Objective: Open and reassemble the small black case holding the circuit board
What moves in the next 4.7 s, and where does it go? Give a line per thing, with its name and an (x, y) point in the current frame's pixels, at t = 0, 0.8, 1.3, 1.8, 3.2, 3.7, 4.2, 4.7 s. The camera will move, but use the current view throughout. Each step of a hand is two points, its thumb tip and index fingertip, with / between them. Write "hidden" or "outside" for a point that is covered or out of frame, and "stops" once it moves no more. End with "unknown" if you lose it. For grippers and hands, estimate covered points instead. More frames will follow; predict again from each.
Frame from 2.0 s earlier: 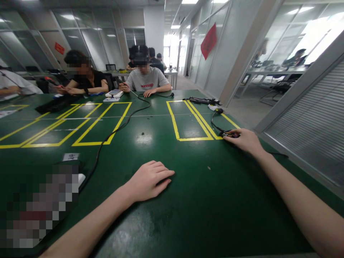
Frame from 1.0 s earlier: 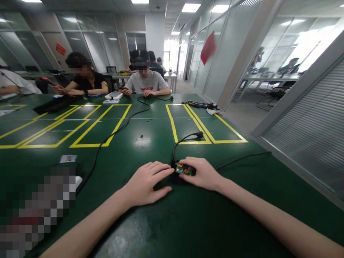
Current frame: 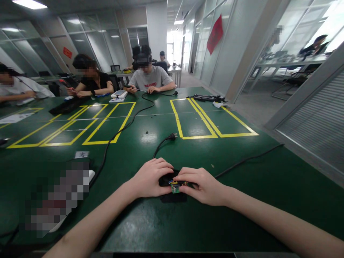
green circuit board with black power cord: (177, 186) (178, 178) (177, 176) (177, 176) (177, 179) (178, 180) (177, 173) (178, 172)
black case bottom half: (173, 197) (173, 197) (173, 197) (179, 195) (178, 183) (178, 184) (178, 177) (178, 176)
black case lid: (169, 176) (177, 162) stops
left hand: (174, 189)/(174, 178) (173, 184)/(170, 171) (169, 175)/(170, 174) (170, 175)/(170, 175) (165, 180)/(169, 181) (167, 179)/(163, 186) (168, 172)/(167, 177) (166, 172)/(164, 176)
right hand: (178, 189)/(171, 184) (177, 189)/(173, 174) (178, 184)/(173, 169) (177, 184)/(174, 172) (189, 179)/(188, 179) (190, 188)/(192, 183) (188, 178)/(189, 176) (185, 163)/(182, 157)

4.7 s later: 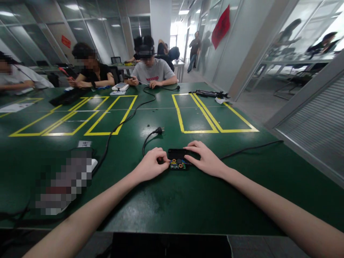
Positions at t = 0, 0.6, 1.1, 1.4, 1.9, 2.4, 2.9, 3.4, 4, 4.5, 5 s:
black case bottom half: (177, 168) (177, 168) (176, 167) (176, 169) (177, 168) (176, 168) (175, 166) (176, 164) (175, 168) (173, 162) (173, 163)
black case lid: (177, 153) (177, 153) (176, 160) (177, 163) (177, 161) (177, 163) (175, 161) (176, 158) (177, 159) (175, 155) (176, 155)
left hand: (167, 163)/(165, 167) (168, 164)/(168, 154) (167, 165)/(170, 159) (169, 172)/(171, 161) (171, 169)/(171, 163) (175, 167)/(178, 158) (175, 168)/(175, 161) (172, 165)/(175, 154) (170, 165)/(173, 157) (168, 162)/(175, 152) (172, 164)/(176, 153)
right hand: (185, 156)/(182, 150) (185, 157)/(183, 150) (184, 163)/(183, 162) (184, 174)/(183, 165) (181, 171)/(184, 164) (178, 168)/(180, 164) (175, 171)/(179, 163) (178, 166)/(177, 158) (176, 168)/(173, 158) (176, 164)/(172, 155) (176, 164)/(172, 155)

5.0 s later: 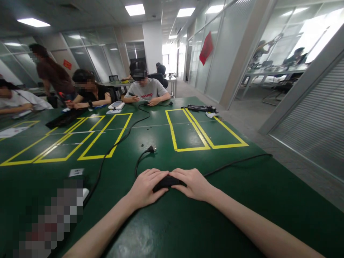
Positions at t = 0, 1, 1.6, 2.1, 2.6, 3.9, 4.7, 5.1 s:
green circuit board with black power cord: (169, 182) (175, 183) (171, 184) (169, 179) (231, 127) (232, 145) (171, 205) (173, 193)
black case bottom half: (169, 185) (175, 186) (171, 187) (169, 183) (231, 128) (222, 150) (194, 183) (171, 211)
black case lid: (169, 180) (175, 181) (170, 182) (169, 177) (231, 125) (229, 147) hidden hidden
left hand: (167, 187)/(170, 175) (170, 191)/(174, 175) (170, 191)/(173, 173) (169, 187)/(172, 166) (165, 184)/(170, 173) (165, 185)/(172, 178) (174, 210)/(166, 197) (172, 205)/(169, 190)
right hand: (172, 186)/(167, 177) (171, 187)/(172, 179) (174, 191)/(173, 182) (173, 181)/(176, 177) (226, 131)/(233, 134) (223, 142)/(229, 141) (172, 209)/(167, 200) (174, 198)/(169, 188)

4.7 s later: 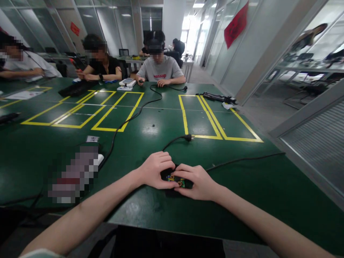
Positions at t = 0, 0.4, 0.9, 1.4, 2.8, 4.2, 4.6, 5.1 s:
green circuit board with black power cord: (176, 181) (180, 171) (180, 167) (179, 165) (180, 172) (177, 169) stops
black case bottom half: (201, 166) (176, 186) (176, 186) (176, 186) (178, 174) stops
left hand: (180, 185)/(172, 174) (177, 181)/(175, 168) (176, 180)/(178, 162) (168, 162)/(170, 161) (168, 173)/(165, 171) (167, 159)/(167, 161) (167, 157)/(164, 162) (168, 156)/(166, 148)
right hand: (177, 184)/(173, 176) (179, 176)/(176, 166) (181, 170)/(177, 164) (179, 170)/(175, 162) (189, 163)/(199, 171) (185, 164)/(192, 170) (183, 160)/(189, 170) (183, 158)/(185, 154)

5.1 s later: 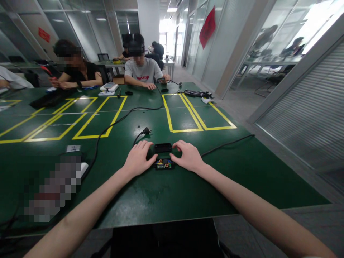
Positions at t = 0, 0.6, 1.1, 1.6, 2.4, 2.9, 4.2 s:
black case lid: (163, 148) (162, 149) (164, 154) (163, 155) (164, 161) (165, 163) (168, 161)
left hand: (156, 154)/(154, 147) (155, 156)/(156, 146) (155, 156)/(156, 150) (155, 152)/(156, 151) (163, 163)/(157, 162) (168, 171)/(153, 167) (167, 167)/(168, 155)
right hand: (170, 154)/(172, 150) (170, 153)/(172, 149) (170, 152)/(167, 151) (170, 153)/(167, 151) (167, 167)/(165, 162) (167, 172)/(172, 166) (169, 169)/(167, 159)

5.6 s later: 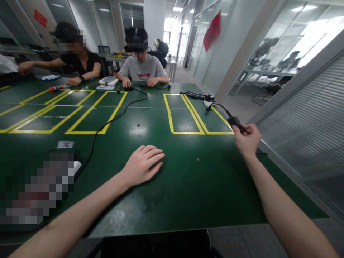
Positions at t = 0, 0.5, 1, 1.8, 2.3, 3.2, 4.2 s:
green circuit board with black power cord: (235, 124) (226, 130) (221, 135) (225, 133) (218, 136) (171, 163) (164, 160)
black case bottom half: (234, 125) (225, 131) (219, 136) (219, 133) (210, 136) (170, 182) (163, 170)
black case lid: (235, 123) (225, 128) (225, 130) hidden hidden hidden (161, 148)
left hand: (162, 162)/(165, 157) (160, 162)/(164, 157) (160, 163)/(163, 158) (160, 163)/(162, 160) (160, 164)/(162, 160) (165, 177)/(169, 158) (160, 163)/(165, 155)
right hand: (232, 127)/(238, 129) (221, 133)/(228, 132) (226, 131)/(227, 131) (220, 133)/(226, 127) (211, 137)/(213, 133) (180, 162)/(182, 160) (171, 170)/(164, 151)

